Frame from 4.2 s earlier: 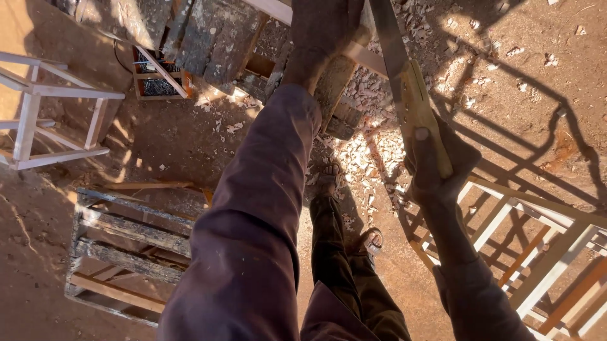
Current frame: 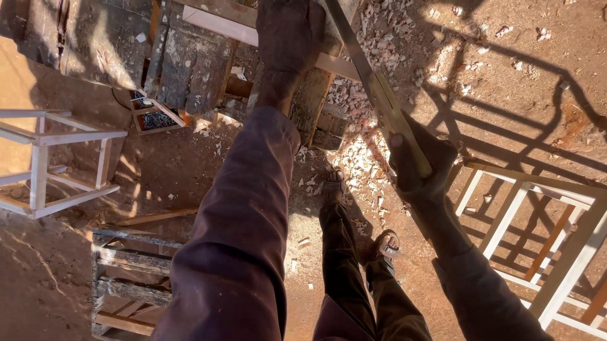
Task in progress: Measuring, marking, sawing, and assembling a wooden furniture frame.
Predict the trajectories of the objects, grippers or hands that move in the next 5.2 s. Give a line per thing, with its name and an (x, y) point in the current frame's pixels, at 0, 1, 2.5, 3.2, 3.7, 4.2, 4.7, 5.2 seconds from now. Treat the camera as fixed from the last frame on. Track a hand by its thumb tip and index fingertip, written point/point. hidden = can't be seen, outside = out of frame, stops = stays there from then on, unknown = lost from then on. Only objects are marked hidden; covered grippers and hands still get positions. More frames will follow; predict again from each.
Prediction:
hand saw with wooden handle: (370, 78) (471, 176) (374, 323) (242, 231) (247, 195) (199, 125) (180, 111) (197, 89)
pale wooden strip with mitred ends: (275, 44) (280, 41) (254, 62) (246, 25) (249, 18) (250, 21) (260, 21) (259, 15)
left hand: (317, 5)/outside outside/(309, 17) (169, 16)/(154, 30) (287, 48)/(297, 26) (307, 53)/(335, 35) (300, 46)/(333, 31) stops
right hand: (403, 148)/(396, 164) (513, 279)/(491, 251) outside (198, 273)/(213, 265) (159, 256)/(201, 244) (97, 177)/(152, 177) (79, 150)/(123, 156) (114, 122)/(157, 128)

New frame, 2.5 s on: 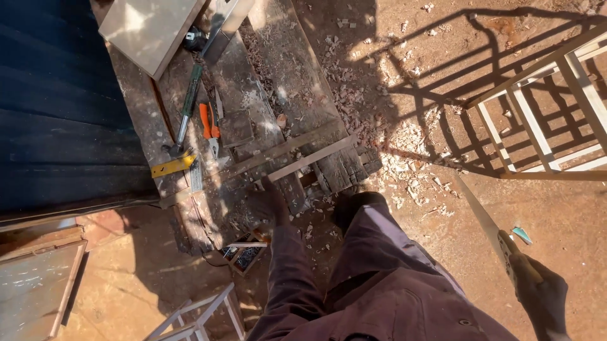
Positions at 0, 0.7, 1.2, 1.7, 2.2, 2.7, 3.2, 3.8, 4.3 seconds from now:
hand saw with wooden handle: (493, 230) (377, 240) (369, 209) (326, 198) (308, 202) (307, 188) (305, 197) (306, 193) (314, 177)
pale wooden strip with mitred ends: (306, 161) (294, 149) (295, 144) (298, 145) (299, 142) (297, 140) (302, 138) stops
left hand: (259, 174)/(254, 186) (318, 142)/(317, 130) (330, 136)/(337, 119) stops
right hand: (510, 253)/(503, 255) (377, 274)/(379, 270) (361, 258)/(369, 248) (308, 250)/(324, 236) (285, 252)/(301, 241) (289, 228)/(304, 218) (284, 241)/(297, 227) (282, 236)/(290, 230) (293, 214)/(306, 203)

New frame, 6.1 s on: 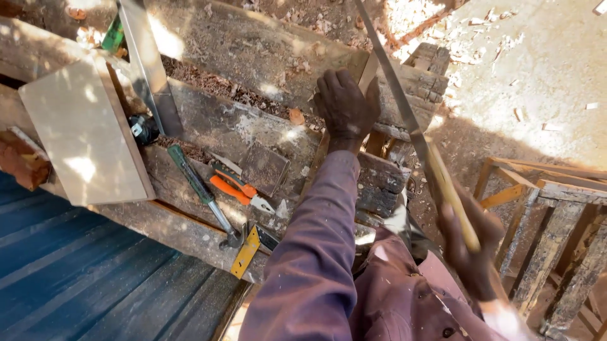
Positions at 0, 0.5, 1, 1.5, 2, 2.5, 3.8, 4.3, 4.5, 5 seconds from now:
hand saw with wooden handle: (410, 118) (397, 64) (389, 33) (411, 93) (425, 156) (421, 124) (427, 156) (409, 56) (428, 151) (420, 108)
pale wooden strip with mitred ends: (349, 118) (350, 112) (356, 115) (357, 107) (356, 107) (352, 108) (351, 111) (346, 115) (355, 107) (351, 108)
left hand: (373, 78)/(349, 78) (376, 86)/(349, 82) (370, 87)/(346, 80) (375, 79)/(346, 78) (378, 79)/(347, 83) (373, 81)/(343, 82) (377, 73)/(344, 80) (365, 89)/(342, 86) (376, 79)/(346, 81) (372, 81)/(345, 80)
right hand: (445, 205)/(437, 184) (402, 115)/(402, 90) (401, 110)/(406, 84) (435, 180)/(443, 152) (458, 250)/(461, 216) (447, 215)/(453, 182) (464, 242)/(472, 207) (425, 143)/(429, 113) (446, 216)/(454, 184) (439, 201)/(450, 167)

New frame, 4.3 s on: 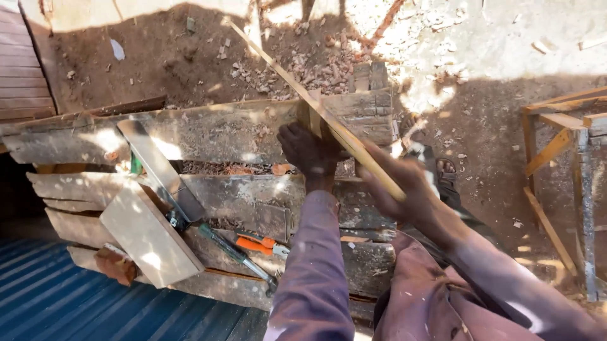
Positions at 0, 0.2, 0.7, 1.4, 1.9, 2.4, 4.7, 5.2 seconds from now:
hand saw with wooden handle: (315, 106) (383, 163) (350, 138) (366, 150) (305, 94) (273, 76) hidden (296, 134)
pale wooden strip with mitred ends: (318, 149) (318, 143) (315, 144) (315, 144) (313, 146) (313, 152) (306, 148) (323, 210)
left hand: (325, 119)/(303, 127) (324, 112)/(302, 123) (322, 115)/(300, 123) (325, 114)/(298, 124) (317, 122)/(296, 124) (318, 120)/(299, 125) (317, 128)/(291, 135) (343, 223)/(330, 221)
right hand: (364, 170)/(355, 143) (424, 223)/(418, 191) (401, 216)/(399, 181) (420, 222)/(412, 186) (344, 159)/(338, 130) (306, 127)/(306, 105) unknown

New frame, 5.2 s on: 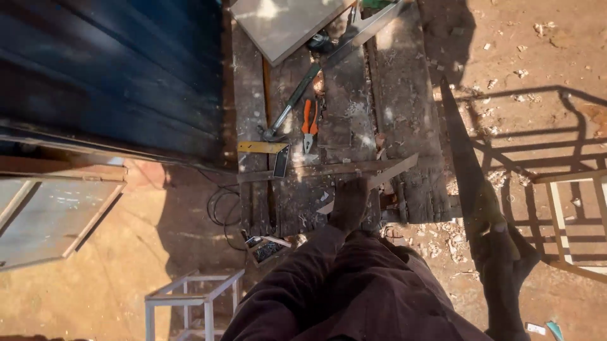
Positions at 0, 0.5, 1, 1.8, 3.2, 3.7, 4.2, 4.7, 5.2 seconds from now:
hand saw with wooden handle: (471, 180) (410, 172) (405, 192) hidden hidden hidden hidden hidden hidden
pale wooden strip with mitred ends: (370, 183) (302, 284) outside outside outside outside (218, 330) (213, 332) (208, 333)
left hand: (358, 197)/(363, 188) (316, 298)/(313, 300) outside outside outside outside outside outside outside
right hand: (486, 231)/(482, 228) (393, 224)/(394, 191) (366, 219)/(379, 212) outside outside (205, 328)/(203, 321) (217, 301)/(217, 297) (211, 304)/(212, 300) (205, 309)/(206, 303)

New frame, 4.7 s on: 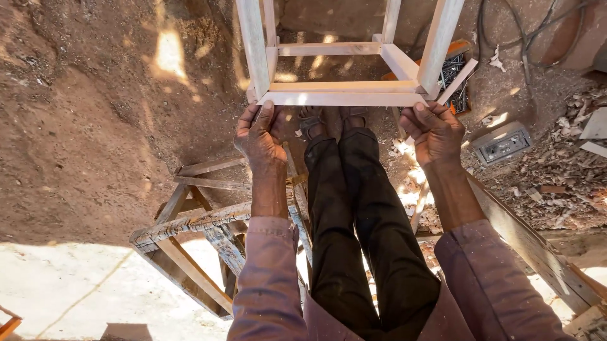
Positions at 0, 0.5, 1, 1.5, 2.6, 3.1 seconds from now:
pale wooden strip with mitred ends: (341, 99) (347, 98) (347, 98) (346, 95) (344, 97) (306, 105)
left hand: (269, 103)/(258, 105) (271, 104)/(259, 106) (271, 104)/(260, 106) (269, 102)/(258, 104) (260, 108)/(258, 106) (237, 105)/(234, 103)
right hand: (419, 105)/(426, 105) (419, 103)/(431, 102) (423, 104)/(432, 102) (425, 100)/(430, 102) (420, 106)/(423, 107) (336, 110)/(337, 99)

